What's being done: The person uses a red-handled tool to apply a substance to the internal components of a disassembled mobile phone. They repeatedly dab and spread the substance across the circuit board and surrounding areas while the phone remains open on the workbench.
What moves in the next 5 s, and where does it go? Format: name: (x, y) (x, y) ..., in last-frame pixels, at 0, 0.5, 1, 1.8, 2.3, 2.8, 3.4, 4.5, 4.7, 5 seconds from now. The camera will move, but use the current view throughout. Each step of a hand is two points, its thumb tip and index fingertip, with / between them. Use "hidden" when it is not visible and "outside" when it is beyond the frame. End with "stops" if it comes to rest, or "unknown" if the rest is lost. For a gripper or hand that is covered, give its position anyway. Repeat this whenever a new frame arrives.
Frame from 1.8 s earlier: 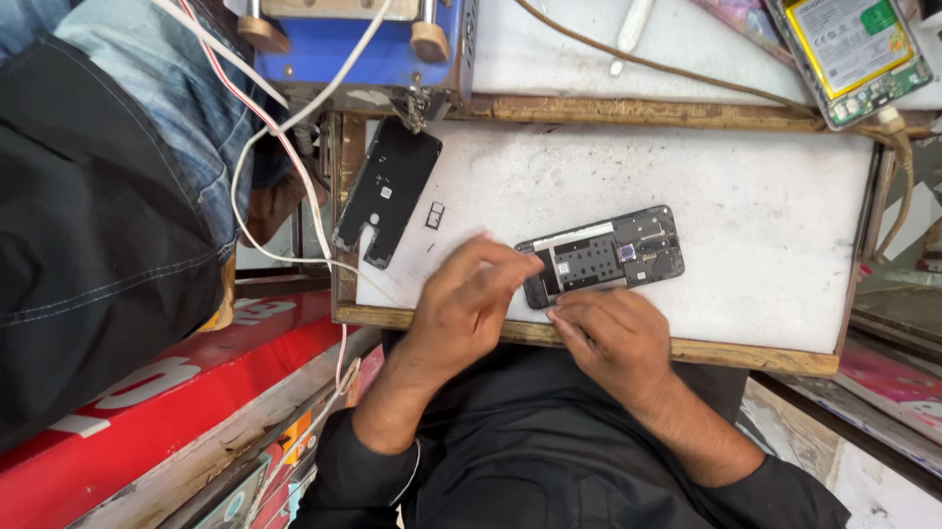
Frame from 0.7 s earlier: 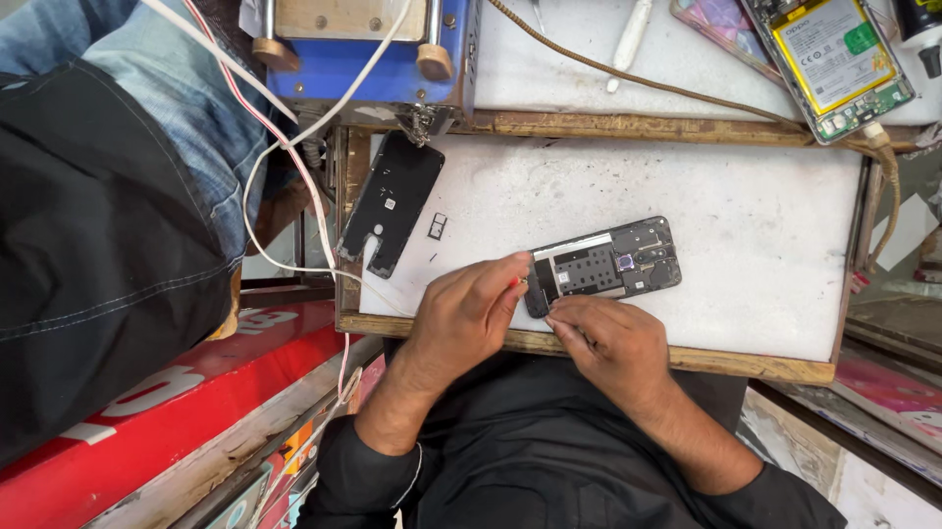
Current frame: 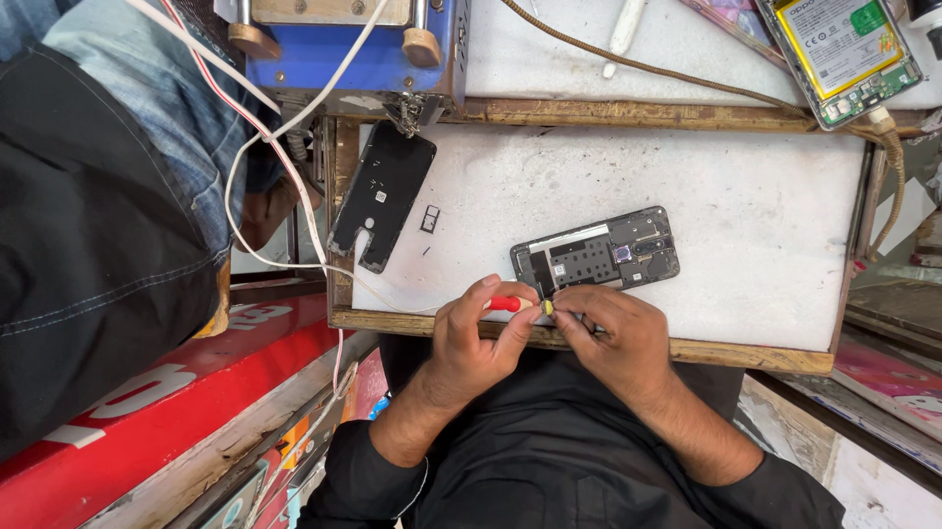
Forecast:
red-handled screwdriver: (514, 304) (498, 277) (507, 277) hidden hidden hidden hidden (515, 262) stops
left hand: (536, 310)/(496, 280) (521, 274)/(477, 260) (536, 279)/(493, 261) (535, 287)/(570, 269) (544, 282)/(571, 252) (541, 285)/(571, 257) (539, 281)/(572, 251) (535, 266)/(512, 226) (537, 267)/(512, 229) (535, 270)/(513, 237)
right hand: (557, 314)/(562, 302) (556, 307)/(566, 277) (565, 305)/(565, 284) (570, 301)/(567, 287) (566, 303)/(561, 288) stops

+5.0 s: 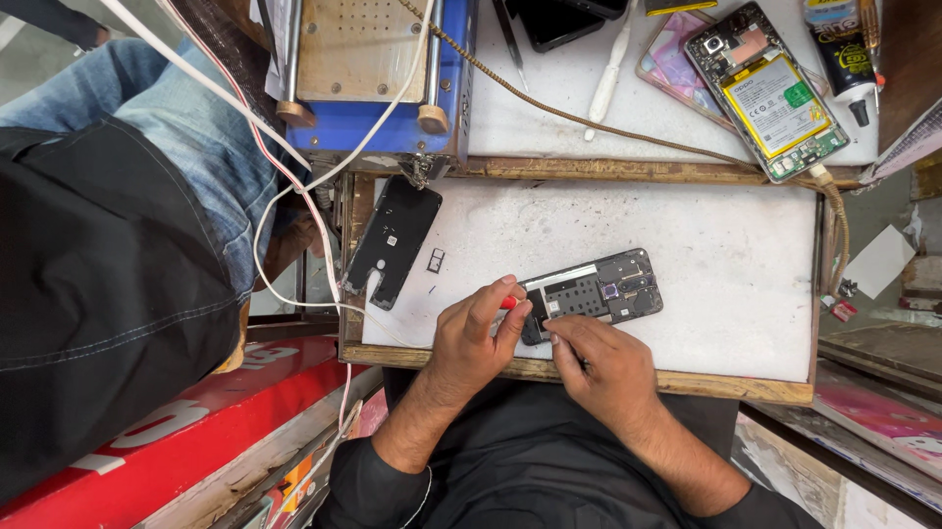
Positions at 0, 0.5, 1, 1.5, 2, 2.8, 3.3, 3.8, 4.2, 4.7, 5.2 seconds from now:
red-handled screwdriver: (511, 304) (547, 308) (528, 303) (511, 299) (494, 295) (535, 321) (517, 315) (496, 319) (522, 331) stops
left hand: (530, 306)/(509, 276) (528, 324)/(553, 301) (538, 324)/(564, 304) (528, 320)/(557, 297) (515, 298)/(479, 250) (567, 327)/(527, 285) (551, 319)/(504, 275) (519, 322)/(467, 280) (548, 338)/(500, 301) (552, 334)/(505, 303) (561, 338)/(511, 308)
right hand: (557, 338)/(550, 322) (555, 337)/(553, 322) (559, 339)/(555, 321) (558, 337)/(555, 321) (560, 336)/(554, 322) (560, 343)/(563, 325) (585, 329)/(579, 332) (564, 331)/(575, 325) (558, 338)/(571, 329) stops

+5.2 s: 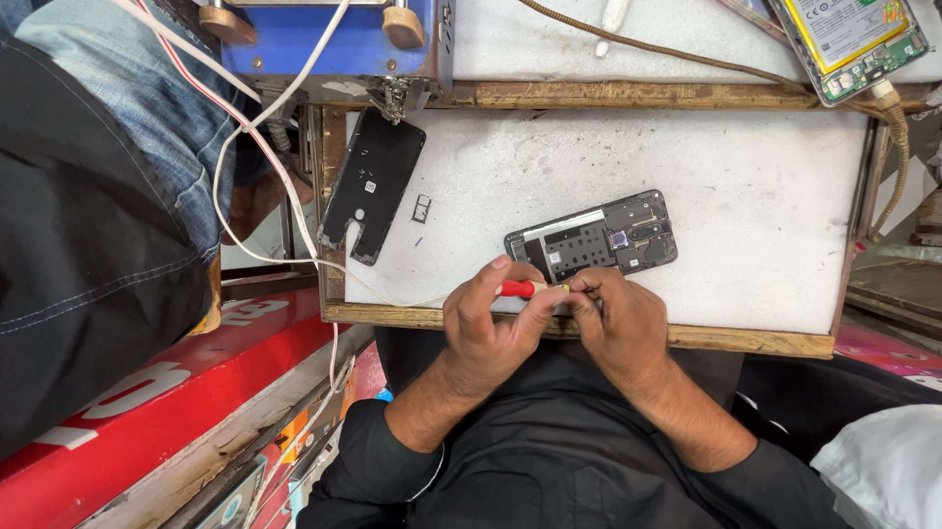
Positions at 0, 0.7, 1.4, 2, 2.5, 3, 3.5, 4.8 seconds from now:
red-handled screwdriver: (528, 289) (483, 285) (528, 282) hidden hidden (523, 278) (342, 203) (471, 261)
left hand: (565, 295)/(507, 263) (514, 279)/(463, 265) (532, 308)/(560, 288) (523, 292)/(556, 265) (532, 312)/(569, 291) (517, 296)/(556, 283) (357, 205)/(297, 179) (498, 263)/(441, 221)
right hand: (558, 293)/(579, 278) (561, 288)/(569, 275) (564, 292)/(565, 276) (564, 291)/(564, 270) (562, 293)/(561, 268) stops

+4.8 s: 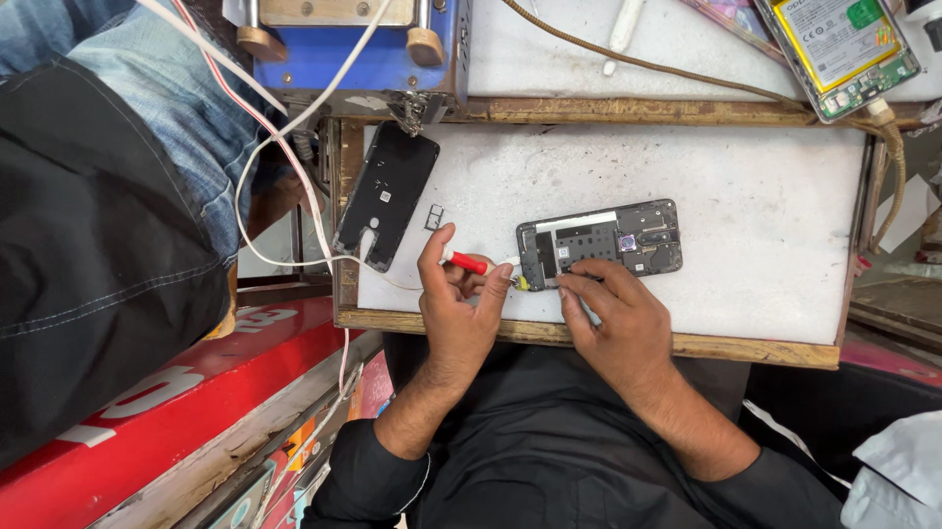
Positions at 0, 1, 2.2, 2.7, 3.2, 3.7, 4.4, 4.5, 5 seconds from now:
red-handled screwdriver: (481, 269) (471, 251) hidden hidden hidden hidden (323, 198) (328, 189) (340, 206)
left hand: (507, 271)/(452, 229) (495, 248)/(440, 214) (526, 282)/(551, 254) (529, 277)/(550, 252) (530, 281)/(564, 258) (536, 291)/(567, 269) (342, 199)/(272, 172) (347, 191)/(280, 162) (364, 210)/(285, 181)

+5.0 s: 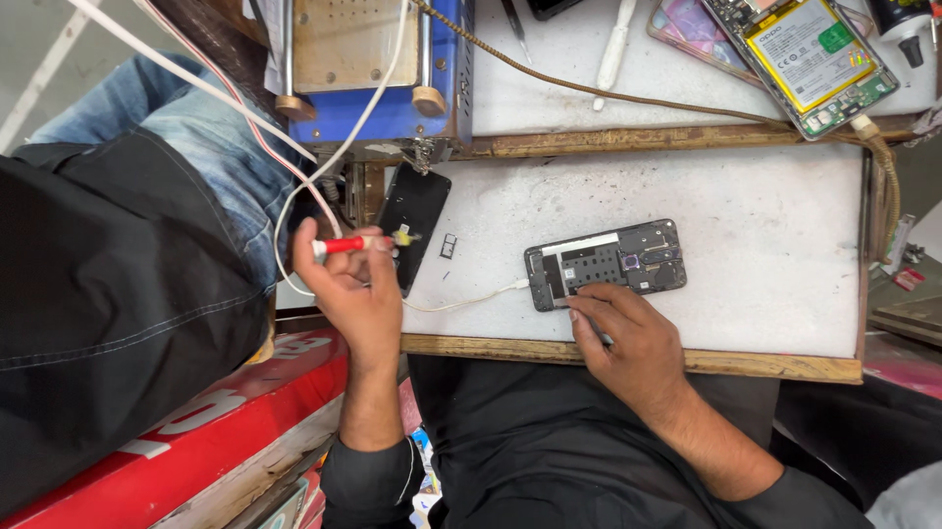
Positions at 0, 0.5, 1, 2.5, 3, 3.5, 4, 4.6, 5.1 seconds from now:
red-handled screwdriver: (361, 242) (499, 204) (487, 187) (619, 221) (629, 232) (655, 252) hidden hidden hidden
left hand: (382, 245)/(314, 223) (513, 212)/(503, 183) (504, 193)/(496, 175) (647, 235)/(595, 169) (657, 253)/(609, 185) (677, 270)/(658, 212) (664, 305)/(722, 291) (666, 304)/(720, 275) (666, 288)/(726, 268)
right hand: (576, 313)/(573, 299) (587, 330)/(581, 323) (747, 263)/(748, 251) (698, 264)/(700, 250) (700, 262)/(703, 248) (703, 259)/(704, 248) (707, 261)/(709, 248) (694, 282)/(695, 264) (696, 281)/(694, 264)

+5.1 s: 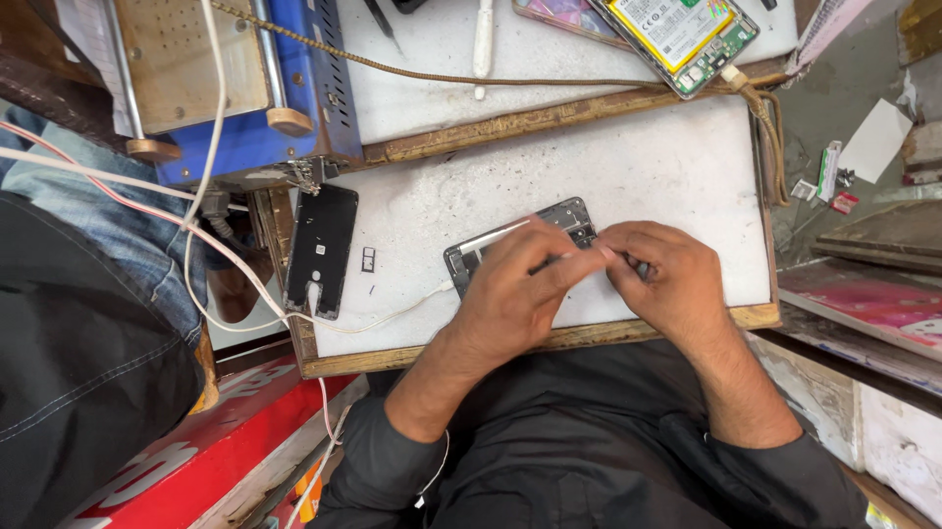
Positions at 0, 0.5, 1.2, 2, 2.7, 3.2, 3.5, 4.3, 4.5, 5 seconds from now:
red-handled screwdriver: hidden hidden (586, 246) (613, 256) (615, 255) (614, 267) (628, 272) (557, 243) (491, 238) hidden
left hand: (569, 275)/(609, 250) (589, 287)/(626, 255) (603, 255)/(588, 206) (613, 278)/(663, 265) (623, 289)/(669, 269) (619, 278)/(671, 272) (628, 291)/(674, 282) (560, 244)/(558, 219) (496, 243)/(467, 210) (482, 264)/(483, 210)
right hand: (609, 258)/(603, 241) (615, 258)/(611, 228) (617, 250)/(611, 233) (618, 260)/(614, 236) (625, 269)/(615, 236) (622, 261)/(619, 242) (623, 260)/(619, 245) (617, 249)/(610, 230) (617, 248)/(611, 230) (610, 262)/(594, 223)

